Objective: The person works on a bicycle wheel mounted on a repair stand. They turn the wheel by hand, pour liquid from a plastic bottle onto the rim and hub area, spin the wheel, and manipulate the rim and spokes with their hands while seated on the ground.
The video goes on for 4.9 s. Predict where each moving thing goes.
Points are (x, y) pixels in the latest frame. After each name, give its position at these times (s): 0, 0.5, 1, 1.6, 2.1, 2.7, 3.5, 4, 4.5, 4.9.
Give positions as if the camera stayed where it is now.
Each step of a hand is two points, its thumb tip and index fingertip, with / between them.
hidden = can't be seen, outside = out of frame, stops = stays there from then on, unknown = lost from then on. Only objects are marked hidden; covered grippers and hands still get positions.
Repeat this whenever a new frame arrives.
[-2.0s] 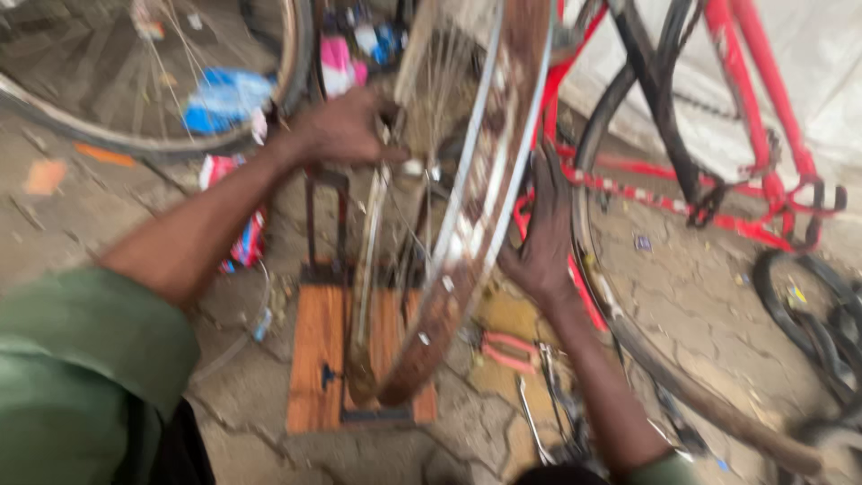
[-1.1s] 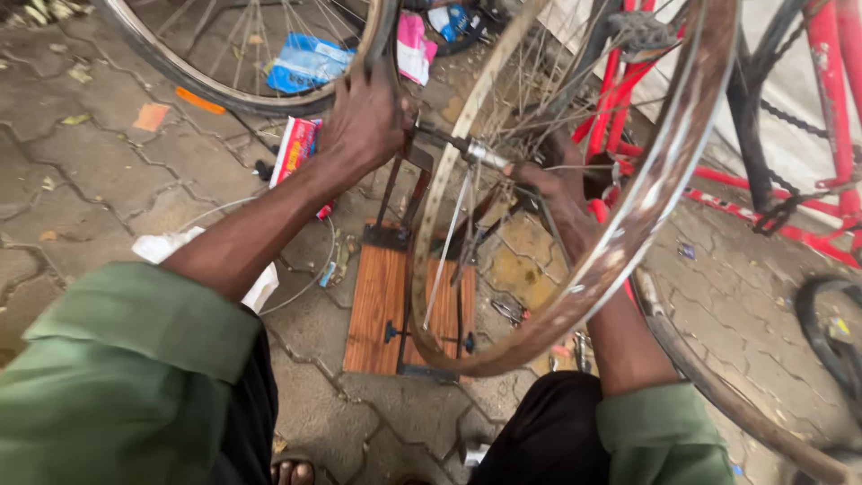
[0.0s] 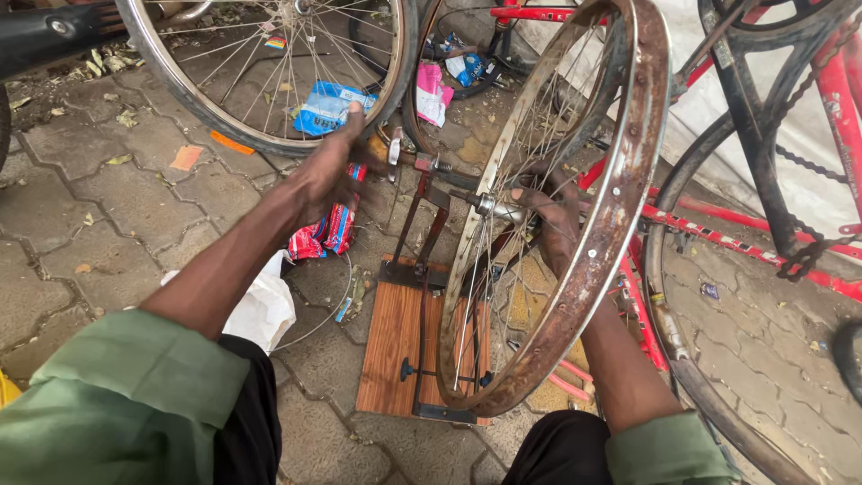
rusty spoked bicycle wheel: (545, 209) (544, 208) (543, 209) (546, 210) (544, 209) (544, 209) (543, 209) (545, 210) (558, 192) (567, 184)
left hand: (343, 115)/(362, 144) (341, 119)/(355, 170) (353, 125)/(376, 151) (354, 123)/(380, 163) (338, 104)/(345, 156) (330, 120)/(348, 170) (336, 117)/(349, 159) (353, 108)/(374, 154) (405, 118)/(402, 115) (404, 113)/(402, 107)
right hand: (562, 252)/(520, 182) (536, 234)/(523, 169) (548, 225)/(525, 180) (516, 184)/(515, 169) (520, 189)/(515, 172) (516, 191)/(521, 166) (514, 194)/(522, 167) (514, 194)/(519, 168) (519, 160)/(526, 133) (525, 149)/(530, 115)

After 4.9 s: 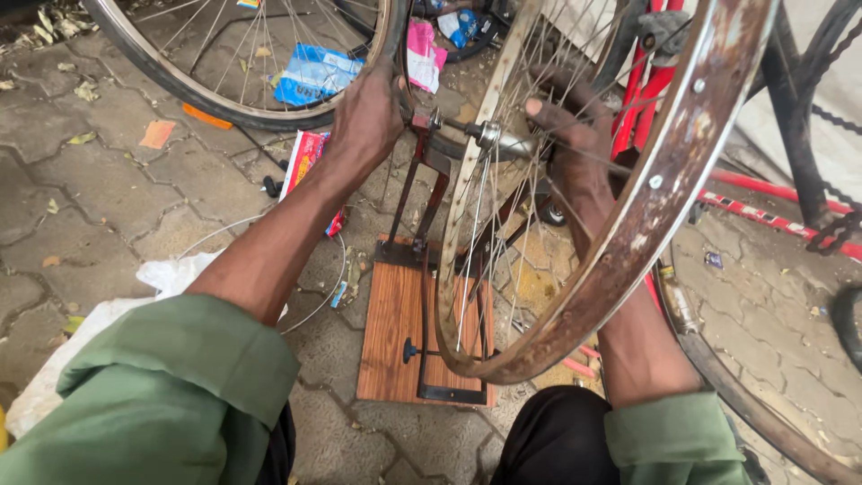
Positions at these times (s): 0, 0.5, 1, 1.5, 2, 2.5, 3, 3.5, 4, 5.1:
rusty spoked bicycle wheel: (579, 155) (590, 152) (594, 144) (582, 138) (541, 149) (544, 156) (512, 149) (494, 164) (503, 155) (505, 160)
round metal axle clamp knob: hidden (625, 162) (625, 162) (625, 162) (625, 162) (623, 163) (622, 163) (621, 180) (613, 179) (609, 177)
left hand: (396, 78)/(393, 72) (399, 76)/(396, 74) (400, 74)/(397, 76) (416, 75)/(398, 74) (502, 113)/(480, 66) (505, 119)/(474, 81) (478, 116)/(467, 69) (499, 111)/(483, 75) (478, 115)/(477, 73) (483, 115)/(478, 78)
right hand: (533, 117)/(537, 78) (533, 119)/(541, 78) (537, 114)/(541, 78) (521, 112)/(532, 66) (507, 101)/(524, 59) (547, 101)/(569, 73) (605, 154)/(607, 143) (624, 177)/(630, 151) (637, 177)/(627, 156) (628, 183)/(633, 167)

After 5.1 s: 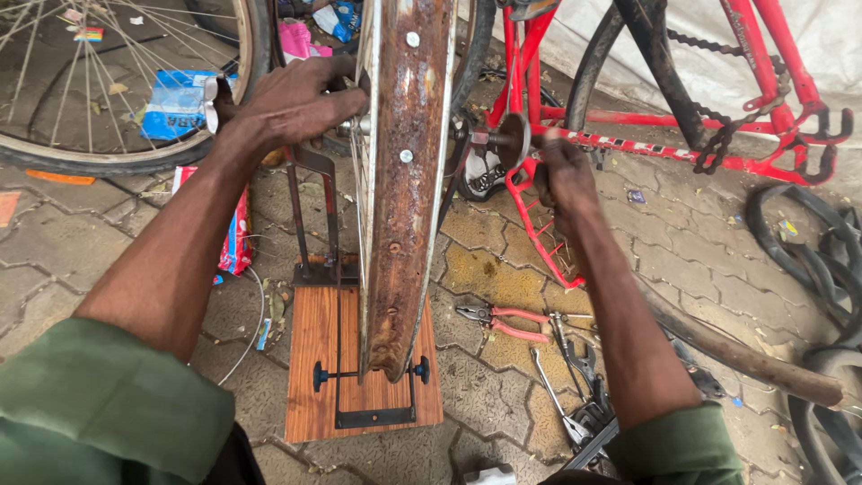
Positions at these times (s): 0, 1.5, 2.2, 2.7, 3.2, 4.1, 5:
rusty spoked bicycle wheel: (404, 148) (409, 134) (412, 132) (414, 127) (426, 136) (426, 182) (427, 169)
round metal axle clamp knob: (513, 141) (512, 145) (512, 144) (511, 138) (520, 133) (526, 169) hidden
left hand: (364, 106)/(354, 68) (362, 115)/(353, 81) (369, 106)/(357, 77) (376, 104)/(360, 71) (381, 90)/(365, 65) (392, 115)/(366, 78) (396, 121)/(361, 80)
right hand: (532, 144)/(536, 127) (553, 123)/(532, 125) (539, 135)/(535, 112) (544, 120)/(535, 121) (513, 128)/(524, 99) (517, 113)/(512, 132) (515, 112)/(507, 119)

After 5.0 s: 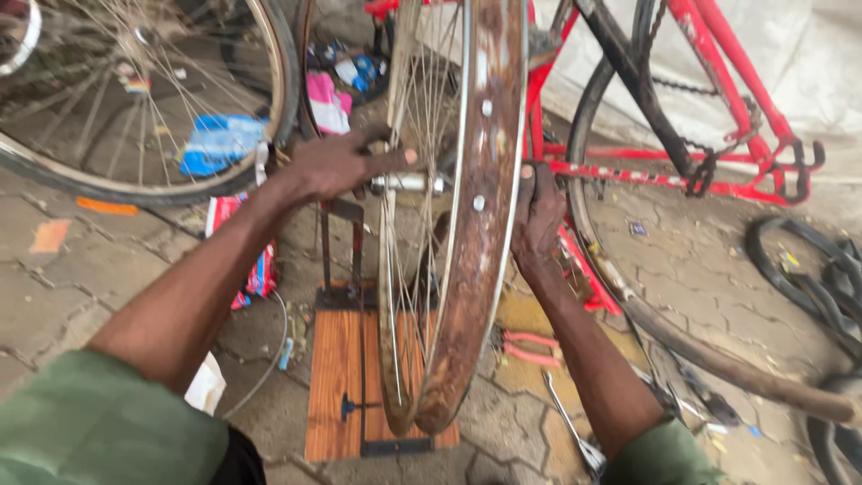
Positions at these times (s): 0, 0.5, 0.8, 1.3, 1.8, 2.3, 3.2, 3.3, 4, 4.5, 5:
rusty spoked bicycle wheel: (451, 189) (454, 203) (448, 235) (446, 254) (446, 254) (446, 254) (446, 254) (446, 254) (401, 236) (436, 192) (456, 184)
plastic oil bottle with yellow cap: (610, 273) (610, 273) (610, 273) hidden hidden hidden hidden hidden hidden (607, 270) (647, 282)
round metal axle clamp knob: hidden hidden hidden hidden hidden (523, 161) (525, 171) (525, 174) (524, 195) stops
small dark blue gauge screw knob: (346, 407) (346, 407) (346, 407) (346, 407) (362, 391) (362, 373) (364, 376) (360, 374) hidden hidden (350, 396)
left hand: (417, 153)/(385, 119) (422, 178)/(393, 110) (412, 196)/(402, 135) (302, 253)/(326, 224) (366, 353)/(371, 373) (345, 338)/(371, 368) (369, 372)/(358, 349) (374, 381)/(369, 362) (471, 337)/(370, 268) (486, 356)/(406, 272) (517, 322)/(442, 209)
right hand: (524, 144)/(516, 152) (507, 152)/(518, 150) (521, 145)/(520, 141) (522, 138)/(521, 131) (511, 143)/(521, 140) (531, 153)/(524, 164) (535, 138)/(539, 142) (530, 142)/(536, 145) (528, 201)/(569, 154) (598, 271)/(617, 246) (635, 305)/(638, 292)

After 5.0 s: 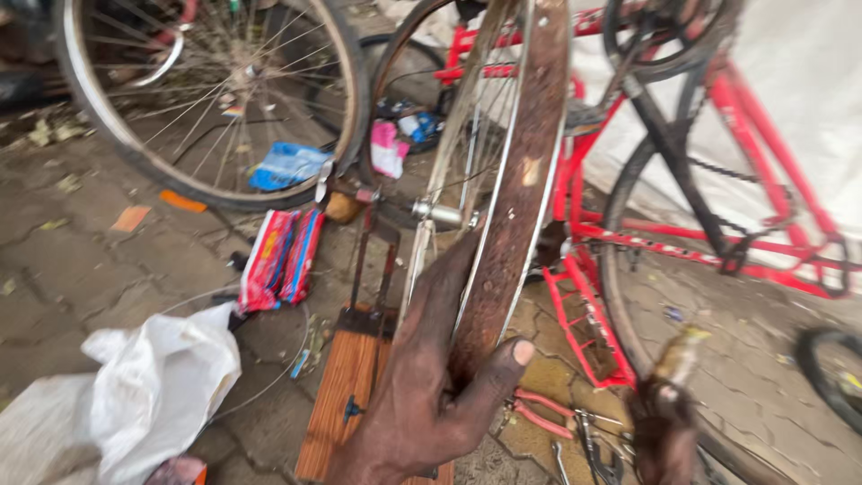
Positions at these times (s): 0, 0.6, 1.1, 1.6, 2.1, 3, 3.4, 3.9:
rusty spoked bicycle wheel: (485, 209) (490, 225) (506, 232) (488, 238) (482, 217) (491, 220) (490, 230) (492, 220)
plastic oil bottle with yellow cap: (676, 364) (762, 429) outside (784, 246) (805, 198) (786, 147) (736, 149) (688, 151)
left hand: (523, 345)/(468, 227) (397, 341)/(416, 343) (458, 352)/(437, 333) (418, 324)/(391, 303) (439, 352)/(437, 363) (443, 342)/(445, 346) stops
right hand: (663, 389)/(667, 376) outside/(739, 431) outside/(828, 441) outside/(821, 266) (721, 237)/outside (733, 179)/outside (795, 187)/(746, 185) (755, 157)/(853, 129)

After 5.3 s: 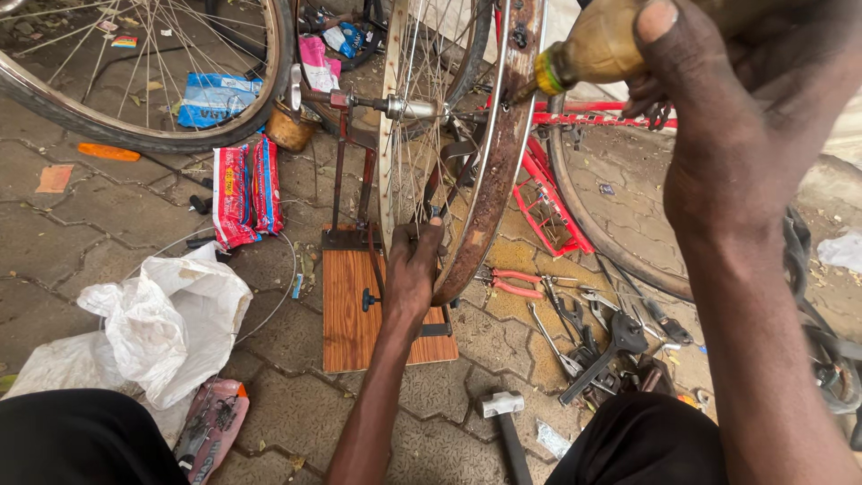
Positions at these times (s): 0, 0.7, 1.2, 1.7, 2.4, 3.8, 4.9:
plastic oil bottle with yellow cap: (646, 38) (648, 49) (634, 60) (642, 57) (649, 52) (644, 57) (662, 58)
left hand: (435, 223)/(434, 236) (441, 213)/(436, 230) (447, 198)/(437, 216) (426, 206)/(414, 232) (454, 210)/(418, 222) (459, 193)/(415, 216) (437, 203)/(416, 219)
right hand: (663, 41)/outside (649, 49)/outside (639, 72)/(691, 30) (644, 59)/(701, 7) (643, 55)/(716, 2) (624, 75)/(696, 6) (665, 60)/(727, 9)

